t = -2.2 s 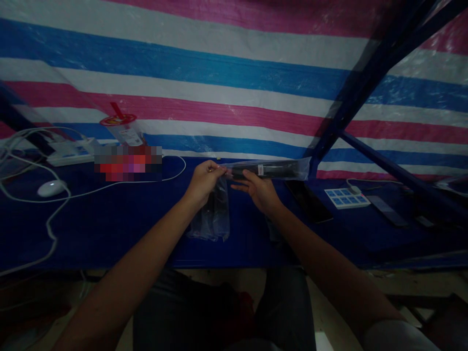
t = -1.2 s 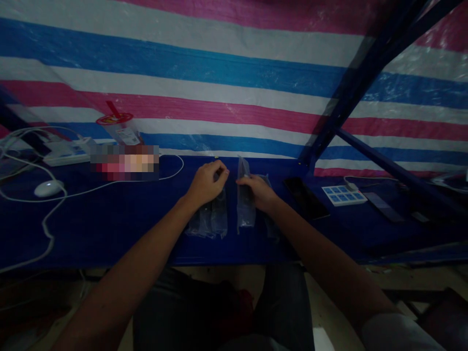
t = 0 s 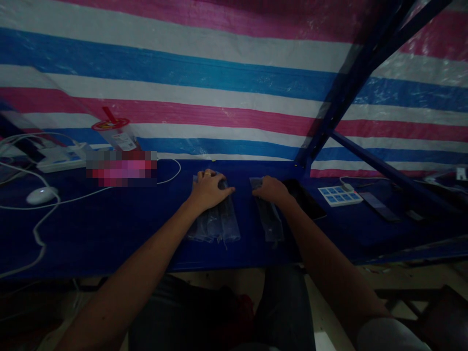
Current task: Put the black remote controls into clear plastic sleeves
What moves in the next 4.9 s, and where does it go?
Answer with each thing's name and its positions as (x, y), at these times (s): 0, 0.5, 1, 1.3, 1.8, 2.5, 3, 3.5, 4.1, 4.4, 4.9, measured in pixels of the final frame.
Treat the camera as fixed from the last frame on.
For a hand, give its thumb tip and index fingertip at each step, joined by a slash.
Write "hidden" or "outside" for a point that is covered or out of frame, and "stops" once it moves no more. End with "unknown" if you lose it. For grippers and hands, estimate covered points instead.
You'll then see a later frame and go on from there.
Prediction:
black remote control: (268, 210) (256, 198) (254, 185) (261, 171) (251, 165) (246, 167) (239, 171) (216, 162) (237, 177) (238, 179) (240, 178)
clear plastic sleeve: (269, 214) (254, 201) (251, 188) (260, 173) (260, 159) (276, 140) (272, 152) (277, 165) (271, 174) (274, 174) (275, 176)
left hand: (233, 189)/(226, 181) (231, 196)/(228, 181) (226, 192)/(225, 179) (229, 184)/(230, 169) (241, 191)/(233, 179) (240, 188)/(233, 180) (227, 185)/(226, 177) (214, 176)/(210, 165) (232, 189)/(229, 174) (234, 185)/(229, 173) (227, 177)/(220, 180)
right hand: (253, 193)/(261, 188) (255, 177)/(256, 177) (266, 164)/(265, 165) (279, 155)/(278, 154) (260, 142)/(267, 142) (301, 112)/(286, 121) (262, 146)/(256, 149) (293, 158)/(281, 157) (263, 162)/(250, 169) (250, 173)/(247, 170) (248, 175)/(248, 170)

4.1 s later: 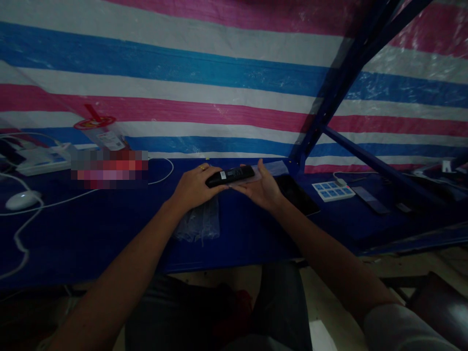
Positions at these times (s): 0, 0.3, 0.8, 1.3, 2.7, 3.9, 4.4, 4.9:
clear plastic sleeve: (263, 172) (266, 172) (269, 174) (268, 175) (270, 175) (272, 172) stops
left hand: (225, 187)/(223, 173) (227, 184)/(222, 171) (219, 175)/(213, 179) (218, 175)/(212, 178) (210, 165)/(211, 169) (222, 186)/(222, 174) (215, 172)/(222, 168) (217, 174)/(218, 169)
right hand: (256, 160)/(244, 167) (243, 171)/(240, 169) (242, 173)/(242, 168) (241, 173)/(241, 169) (248, 170)/(247, 171) stops

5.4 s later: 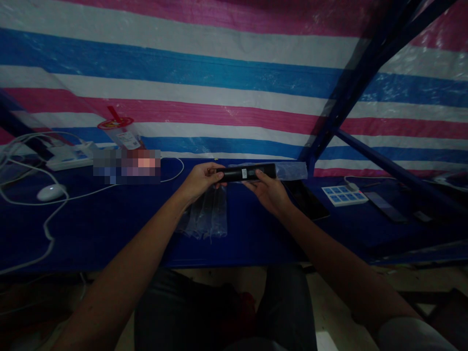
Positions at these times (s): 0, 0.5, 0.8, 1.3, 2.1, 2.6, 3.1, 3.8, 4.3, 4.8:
black remote control: (246, 173) (246, 176) (242, 173) (212, 161) (209, 168) (209, 168) (208, 168) (217, 169) (227, 169) (232, 170)
clear plastic sleeve: (283, 172) (278, 172) (278, 173) (275, 168) (264, 170) (269, 170) (268, 171) (267, 171) (271, 173) (272, 174)
left hand: (226, 174)/(226, 170) (228, 174)/(227, 174) (224, 171)/(225, 168) (186, 159)/(191, 156) (187, 163)/(193, 161) (183, 162)/(189, 160) (183, 161)/(190, 160) (195, 162)/(198, 160) (210, 161)/(203, 161) (216, 162)/(207, 163)
right hand: (256, 171)/(257, 168) (257, 170)/(256, 171) (260, 167)/(256, 169) (282, 163)/(270, 161) (270, 165)/(261, 164) (272, 166)/(264, 165) (271, 164)/(262, 165) (262, 168)/(258, 165) (256, 172)/(260, 164) (254, 172)/(259, 165)

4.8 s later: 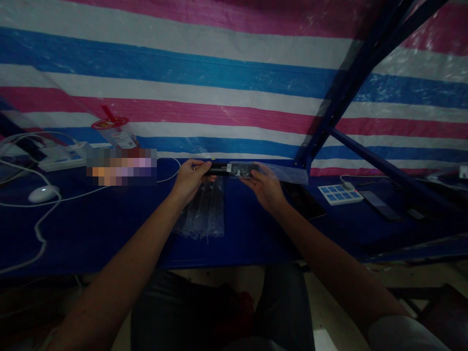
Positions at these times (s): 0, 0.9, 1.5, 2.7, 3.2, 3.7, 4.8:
black remote control: (230, 170) (231, 171) (232, 169) (242, 171) (262, 182) (237, 203) (249, 207)
clear plastic sleeve: (269, 174) (264, 174) (255, 169) (244, 169) (261, 182) (237, 203) (249, 207)
left hand: (213, 162)/(204, 163) (223, 170)/(216, 165) (216, 165)/(205, 164) (221, 162)/(213, 170) (208, 160)/(204, 167) (213, 176)/(202, 176) (199, 177)/(197, 181)
right hand: (251, 172)/(256, 165) (242, 173)/(246, 165) (249, 170)/(252, 164) (258, 164)/(256, 165) (266, 161)/(266, 168) (230, 182)/(237, 167) (236, 183)/(240, 171)

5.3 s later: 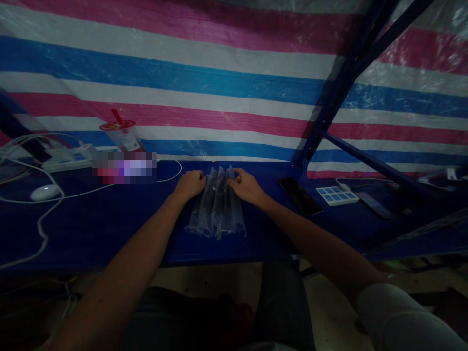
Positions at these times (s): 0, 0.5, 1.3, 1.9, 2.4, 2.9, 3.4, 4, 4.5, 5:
black remote control: (235, 205) (245, 204) (245, 204) (245, 204) (245, 204) (245, 204) hidden hidden hidden hidden
clear plastic sleeve: (235, 205) (245, 204) (245, 204) (245, 204) (245, 204) (245, 204) hidden hidden hidden hidden
black remote control: (200, 203) (200, 203) (200, 203) (200, 203) (200, 203) (200, 203) (197, 206) (199, 203) (213, 174) (228, 175)
clear plastic sleeve: (200, 203) (200, 203) (200, 203) (200, 203) (200, 203) (200, 203) (196, 208) (198, 206) (213, 174) (230, 174)
pile of sleeved remotes: (216, 204) (216, 204) (216, 204) (216, 204) (216, 204) (216, 204) (225, 207) (243, 207) (247, 206) (247, 206)
left hand: (205, 177)/(204, 182) (197, 178)/(194, 180) (198, 181)/(194, 184) (198, 180)/(195, 184) (200, 180)/(197, 185) (206, 183)/(208, 183) (213, 190)/(210, 181) (212, 187)/(203, 173) (219, 180)/(220, 161) (233, 187)/(236, 164)
right hand: (229, 180)/(231, 171) (245, 179)/(241, 178) (253, 180)/(253, 181) (252, 180)/(254, 182) (252, 181)/(253, 183) (236, 175)/(232, 172) (212, 209)/(210, 204) (219, 200)/(225, 202) (228, 180)/(231, 184) (244, 159)/(244, 164)

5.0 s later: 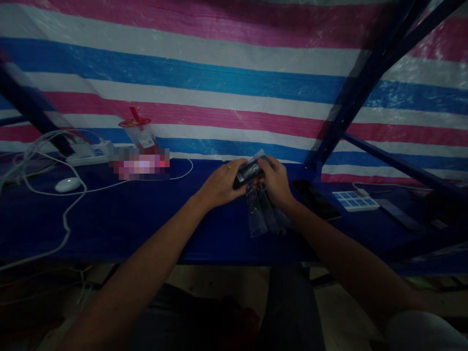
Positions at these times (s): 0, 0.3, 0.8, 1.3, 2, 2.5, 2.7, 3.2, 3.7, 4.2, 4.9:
black remote control: (244, 173) (244, 164) (229, 165) (229, 167) (210, 150) (238, 167) (241, 170) (242, 168) (240, 171) (239, 171) (243, 169)
clear plastic sleeve: (245, 172) (247, 162) (238, 150) (256, 155) (269, 159) (267, 164) (270, 166) (273, 167) (273, 169) (272, 170) (277, 168)
left hand: (245, 186)/(249, 163) (230, 179)/(225, 172) (228, 179)/(222, 172) (224, 178)/(220, 172) (217, 162)/(206, 157) (237, 181)/(230, 167) (239, 184)/(234, 170) (239, 177)/(230, 167) (230, 168)/(224, 176) (228, 170)/(224, 175) (231, 180)/(231, 168)
right hand: (258, 157)/(257, 163) (267, 147)/(262, 157) (258, 120)/(253, 139) (263, 148)/(263, 152) (272, 156)/(264, 156) (251, 160)/(244, 163) (250, 166)/(249, 163) (255, 162)/(257, 157) (255, 163)/(257, 163) (255, 163)/(256, 162) (260, 162)/(261, 161)

